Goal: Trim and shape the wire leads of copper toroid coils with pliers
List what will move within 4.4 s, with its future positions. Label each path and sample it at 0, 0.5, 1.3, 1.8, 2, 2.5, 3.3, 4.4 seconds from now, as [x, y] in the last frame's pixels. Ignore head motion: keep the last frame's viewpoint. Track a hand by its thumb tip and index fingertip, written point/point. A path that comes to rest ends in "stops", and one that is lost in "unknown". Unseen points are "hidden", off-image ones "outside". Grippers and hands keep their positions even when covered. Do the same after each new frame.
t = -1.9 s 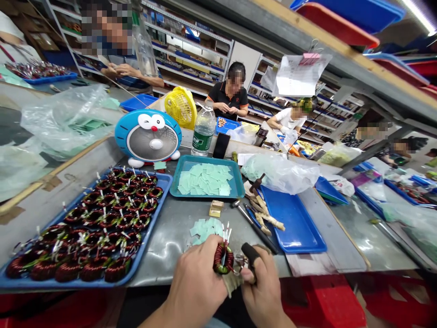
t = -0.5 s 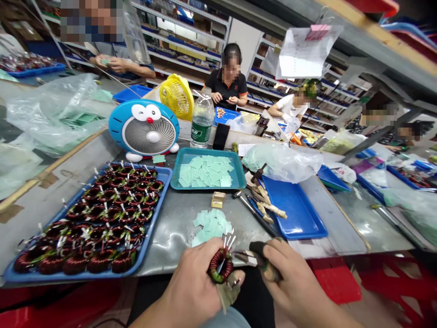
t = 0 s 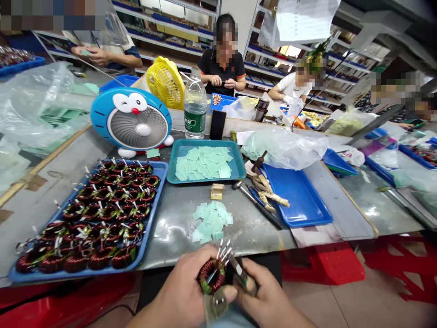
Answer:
copper toroid coil: [212, 275] [214, 257] [209, 258] [212, 252] [216, 257] [227, 279] [230, 269] [227, 273]
pliers with wrapped handles: [243, 275] [245, 273] [249, 274] [246, 279] [249, 282] [271, 284] [259, 273] [256, 266]
left hand: [235, 300]/[225, 279] [231, 276]/[219, 258] [227, 266]/[216, 256] [224, 254]/[217, 247] [235, 268]/[223, 258] [247, 293]/[238, 279] [252, 299]/[237, 277] [249, 297]/[232, 278]
right hand: [231, 293]/[230, 283] [258, 280]/[249, 275] [264, 283]/[259, 283] [263, 285]/[255, 284] [263, 289]/[255, 289] [266, 297]/[271, 301] [269, 275]/[265, 277] [262, 262]/[254, 255]

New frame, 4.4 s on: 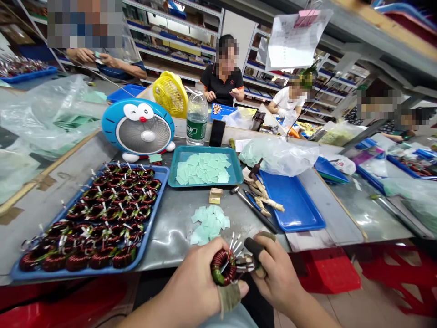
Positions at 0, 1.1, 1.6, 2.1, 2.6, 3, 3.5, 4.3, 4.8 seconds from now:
copper toroid coil: [223, 268] [219, 275] [216, 265] [221, 265] [222, 247] [222, 250] [223, 251] [224, 258] [225, 269]
pliers with wrapped handles: [251, 265] [256, 273] [264, 271] [248, 278] [247, 253] [249, 256] [247, 257] [256, 270] [257, 270]
left hand: [244, 290]/[229, 272] [243, 293]/[226, 282] [235, 282]/[221, 269] [240, 292]/[227, 272] [240, 259]/[225, 255] [240, 261]/[226, 257] [238, 262]/[225, 259] [240, 277]/[227, 264] [242, 279]/[227, 274]
right hand: [256, 262]/[249, 254] [258, 277]/[257, 279] [256, 279]/[252, 266] [259, 280]/[254, 281] [254, 257]/[247, 250] [257, 258]/[250, 254] [254, 260]/[251, 258] [266, 266]/[259, 265] [260, 273]/[253, 269]

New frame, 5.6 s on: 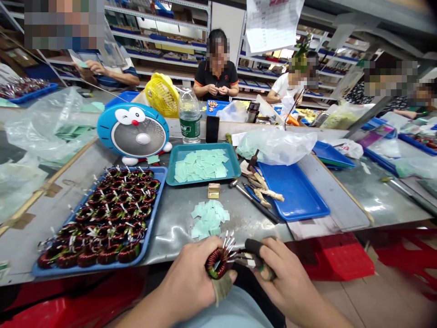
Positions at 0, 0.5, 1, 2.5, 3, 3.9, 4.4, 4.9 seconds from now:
copper toroid coil: [217, 263] [212, 263] [208, 259] [217, 246] [238, 247] [252, 239] [254, 234] [250, 221]
pliers with wrapped handles: [254, 261] [252, 268] [244, 264] [247, 234] [270, 250] [269, 235] [274, 235] [274, 230]
left hand: [230, 274]/[225, 266] [234, 281]/[220, 270] [232, 282]/[220, 258] [228, 262]/[215, 211] [254, 270]/[240, 210] [246, 232]/[246, 230] [247, 222]/[240, 235] [249, 221]/[249, 211]
right hand: [259, 264]/[256, 265] [244, 272]/[245, 276] [233, 276]/[232, 263] [229, 266]/[229, 226] [250, 271]/[248, 231] [253, 247]/[251, 223] [256, 247]/[253, 222] [264, 228]/[257, 215]

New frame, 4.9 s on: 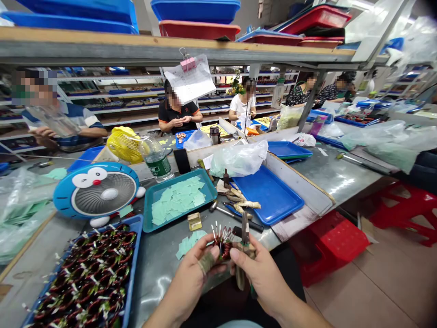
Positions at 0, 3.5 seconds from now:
clear plastic bag of green pieces: [238, 159] [216, 148]
left hand: [220, 248]/[223, 237] [219, 149]/[215, 146]

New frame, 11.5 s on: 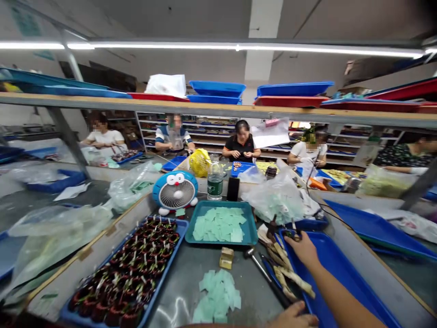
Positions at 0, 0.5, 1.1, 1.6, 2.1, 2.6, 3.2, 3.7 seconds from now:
pliers with wrapped handles: [296, 231] [323, 268] outside outside outside outside [273, 320] [274, 312]
copper toroid coil: hidden [176, 232] [174, 214] [226, 304] [238, 322] [222, 312] [199, 293] [199, 286]
left hand: outside [181, 233]/[183, 229] [174, 211]/[173, 214] [215, 289]/[210, 303] [221, 325]/[225, 274] [210, 324]/[228, 293] [193, 281]/[215, 290] [195, 278]/[214, 289]

